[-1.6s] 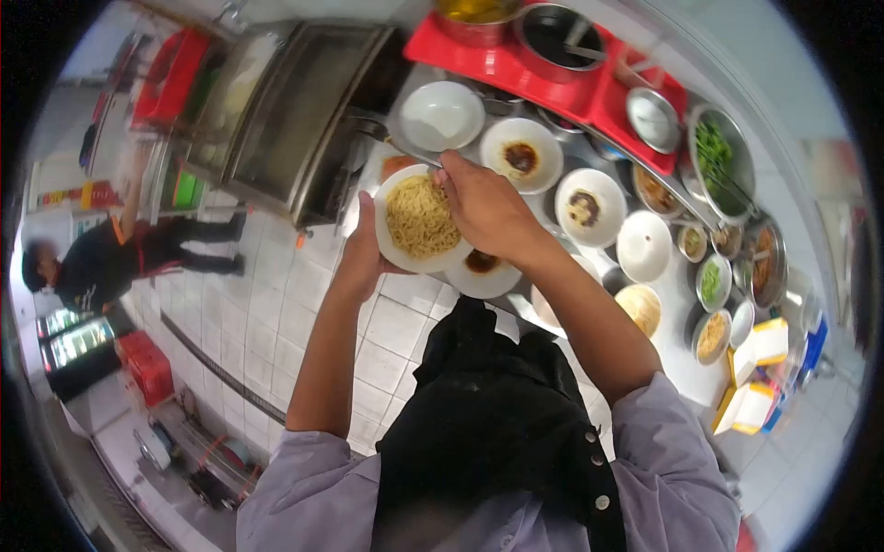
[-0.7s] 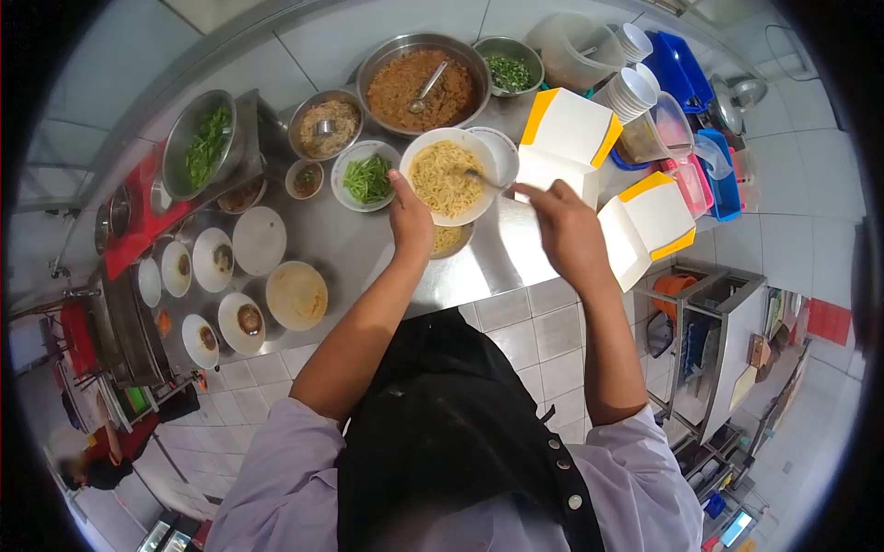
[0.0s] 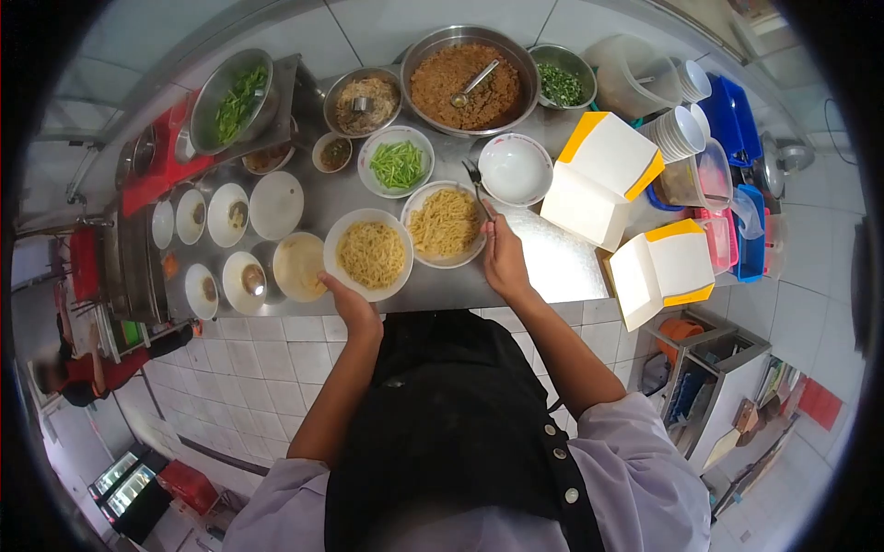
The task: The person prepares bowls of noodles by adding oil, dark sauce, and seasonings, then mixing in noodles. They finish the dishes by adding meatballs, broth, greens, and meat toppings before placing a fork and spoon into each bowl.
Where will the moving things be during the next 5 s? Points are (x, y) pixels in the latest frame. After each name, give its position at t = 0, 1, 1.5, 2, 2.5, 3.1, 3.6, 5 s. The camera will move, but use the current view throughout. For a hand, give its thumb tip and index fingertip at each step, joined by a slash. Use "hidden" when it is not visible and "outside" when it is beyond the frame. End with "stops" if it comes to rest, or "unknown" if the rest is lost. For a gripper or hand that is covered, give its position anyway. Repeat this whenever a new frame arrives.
white mixing bowl: (369, 254) (442, 189) (482, 173) (477, 182) (470, 181) (397, 188) (226, 284) hidden
metal fork: (478, 186) (457, 203) (501, 209) (518, 233) (499, 225) (483, 234) (513, 240) (287, 211)
larger white bowl of noodles: (445, 224) (415, 245) stops
smaller white serving bowl: (515, 170) (497, 215) stops
portion of yellow noodles: (370, 254) (441, 189) (485, 190) (491, 206) (495, 216) stops
left hand: (319, 276)/(339, 259) (384, 192)/(408, 184) (448, 170)/(446, 167) (448, 178)/(444, 172) (438, 182)/(433, 178) (333, 201)/(357, 190) (180, 306)/(206, 283) (233, 233)/(240, 216)
right hand: (488, 228)/(486, 205) (521, 242)/(505, 216) (536, 244)/(524, 217) (551, 263)/(541, 239) (535, 260)/(524, 235) (517, 260)/(512, 247) (543, 259)/(549, 248) (324, 291)/(343, 286)

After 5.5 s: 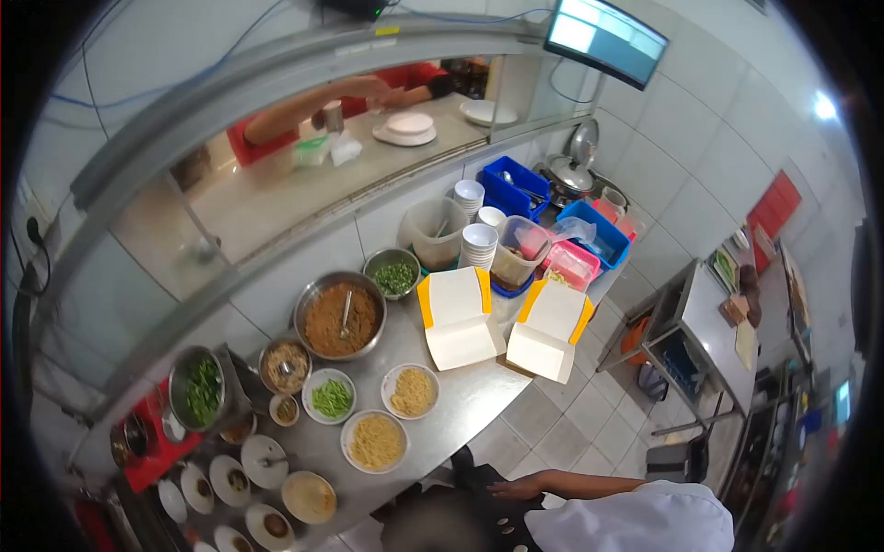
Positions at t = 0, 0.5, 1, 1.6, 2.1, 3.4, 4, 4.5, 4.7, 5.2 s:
domed steel lid with black knob: (570, 175) (570, 175) (570, 175) (571, 172) (591, 208) (587, 236) stops
steel meatball tongs: hidden hidden hidden hidden hidden (605, 162) (589, 169) (611, 176) (599, 205) (621, 182)
left hand: (360, 451)/(353, 445) (395, 450)/(389, 446) (398, 471)/(396, 467) (512, 427)/(505, 433) (588, 424)/(583, 433) (581, 399)/(576, 410) unknown
right hand: (495, 501)/(483, 493) (501, 472)/(504, 472) (514, 465)/(521, 465) (572, 163)/(573, 157) (597, 192)/(592, 191) (610, 162)/(608, 159) (593, 170)/(591, 163) (614, 171)/(614, 171) (598, 201)/(598, 201) (629, 178)/(629, 180)

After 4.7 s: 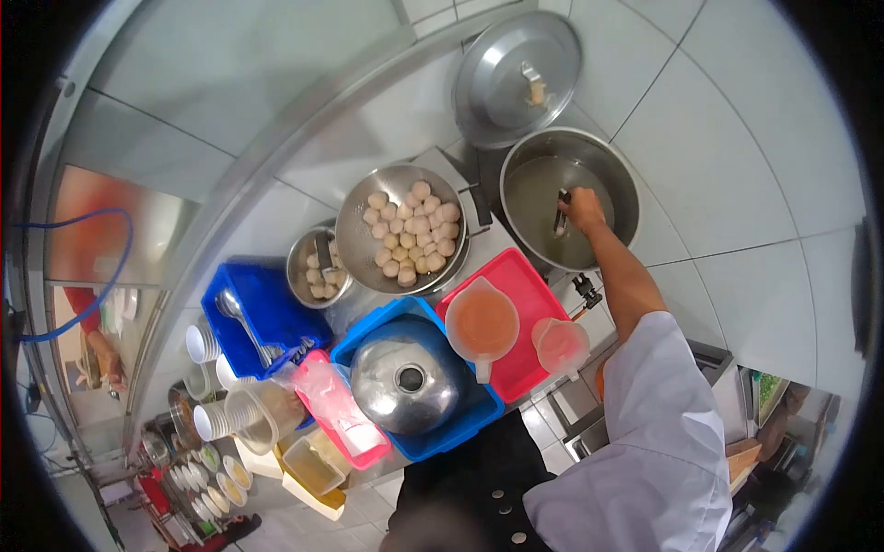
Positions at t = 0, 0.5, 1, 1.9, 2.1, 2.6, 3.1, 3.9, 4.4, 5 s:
steel meatball tongs: (562, 214) (608, 191) (237, 486) (161, 486) (185, 375) (290, 253) (594, 175) (495, 339) (217, 488) (201, 468)
meatball: hidden (584, 194) hidden hidden hidden hidden hidden hidden (236, 485) (236, 485)
meatball: hidden hidden hidden hidden hidden hidden (563, 178) (409, 309) (231, 476) hidden
right hand: (559, 205)/(565, 200) (631, 188)/(638, 185) (235, 495)/(234, 477) (172, 492)/(160, 487) (185, 384)/(181, 366) (285, 252)/(289, 233) (597, 178)/(613, 177) (533, 388)/(544, 343) (215, 487)/(212, 479) (201, 479)/(203, 471)

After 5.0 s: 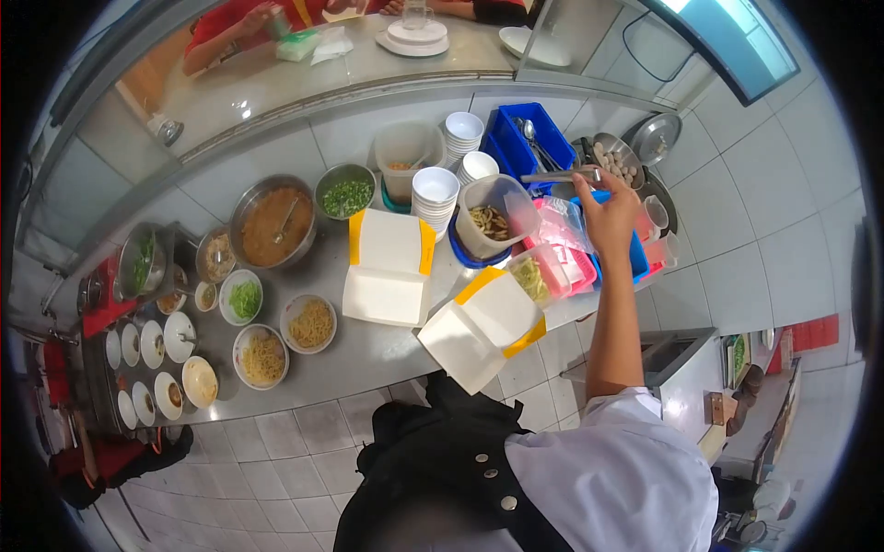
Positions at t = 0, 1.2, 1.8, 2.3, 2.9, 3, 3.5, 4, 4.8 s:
large steel bowl of leafy greens: (138, 262) (138, 262) (138, 262) (138, 262) (141, 263) (141, 264) (147, 276) (159, 287) (179, 295)
steel vegetable tongs: hidden hidden hidden hidden hidden hidden (147, 257) (155, 288) (186, 279)
left hand: (371, 472)/(370, 471) (224, 381)/(232, 388) (191, 351)/(197, 351) (115, 301)/(124, 307) (136, 290)/(135, 286) (137, 292)/(134, 289) (143, 309)/(140, 304) (154, 321)/(152, 317) (173, 329)/(171, 329)
right hand: (572, 180)/(583, 173) (284, 215)/(289, 212) (505, 180)/(519, 162) (526, 204)/(534, 196) (263, 192)/(263, 173) (158, 254)/(151, 242) (152, 267)/(155, 258) (158, 291)/(156, 274) (187, 283)/(194, 269)

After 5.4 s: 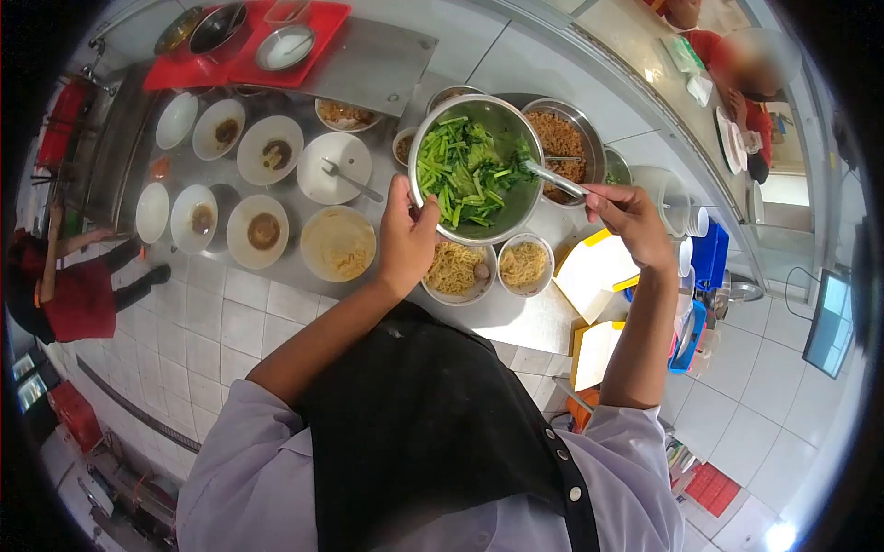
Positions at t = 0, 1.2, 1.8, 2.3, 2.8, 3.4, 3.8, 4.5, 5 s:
large steel bowl of leafy greens: (477, 168) (423, 160) (462, 184) (461, 188) (443, 173) (416, 159) (419, 163) (468, 190) (477, 205)
steel vegetable tongs: (555, 179) (495, 250) (497, 211) (510, 201) (548, 228) (477, 247) (487, 246) (499, 186) (489, 186)
serving of leafy greens: (522, 168) (457, 241) hidden hidden hidden (451, 243) stops
left hand: (433, 197)/(427, 195) (382, 193)/(374, 189) (413, 212)/(408, 207) (411, 213)/(407, 208) (400, 200)/(393, 194) (378, 192)/(370, 186) (381, 197)/(375, 192) (420, 218)/(414, 215) (427, 226)/(424, 220)
right hand: (585, 202)/(578, 206) (512, 265)/(512, 251) (517, 229)/(514, 209) (536, 212)/(531, 193) (565, 241)/(562, 224) (492, 260)/(491, 247) (503, 259)/(502, 248) (514, 203)/(522, 185) (510, 202)/(517, 186)

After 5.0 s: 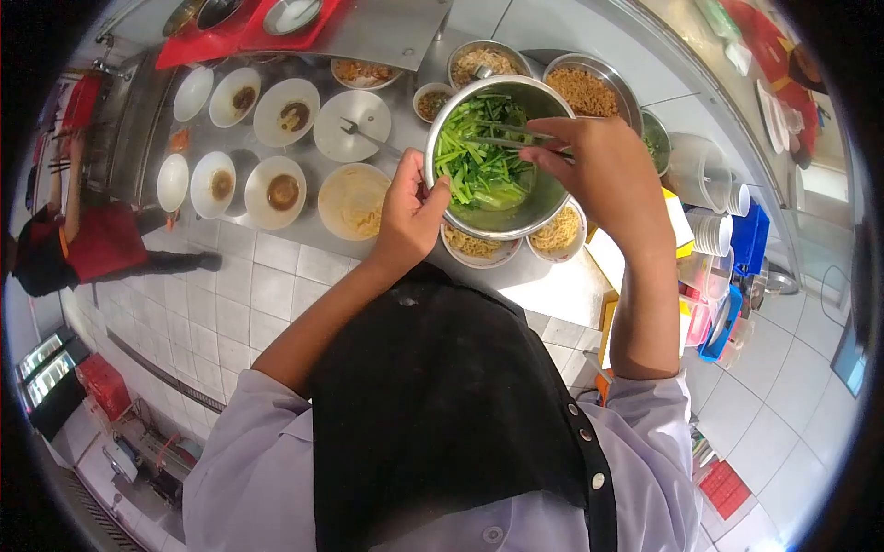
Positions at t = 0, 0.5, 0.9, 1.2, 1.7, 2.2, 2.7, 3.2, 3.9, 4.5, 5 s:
large steel bowl of leafy greens: (500, 157) (483, 138) (414, 97) (412, 93) (417, 84) (433, 12) (383, 2) stops
steel vegetable tongs: (511, 135) (562, 148) (528, 220) (511, 208) (504, 200) (493, 32) hidden hidden hidden hidden hidden
steel serving spoon: (593, 120) (593, 120) (593, 120) (593, 120) (593, 120) (589, 118) (586, 117) (584, 107) (593, 101) (585, 125) (609, 133)
left hand: (447, 180)/(443, 173) (434, 165)/(428, 161) (376, 138)/(367, 133) (368, 135)/(359, 128) (372, 124)/(363, 119) (391, 43)/(375, 37) (347, 26)/(332, 30) (532, 150)/(524, 136) (547, 133)/(536, 120) (537, 135)/(527, 118) (428, 262)/(428, 256)
right hand: (534, 153)/(542, 137) (579, 162)/(585, 154) (544, 227)/(543, 216) (530, 218)/(521, 204) (517, 217)/(519, 202) (512, 55)/(523, 39) (598, 126)/(597, 121) (585, 127)/(588, 127) (590, 128)/(588, 126) (589, 129)/(584, 131) (625, 150)/(610, 144)

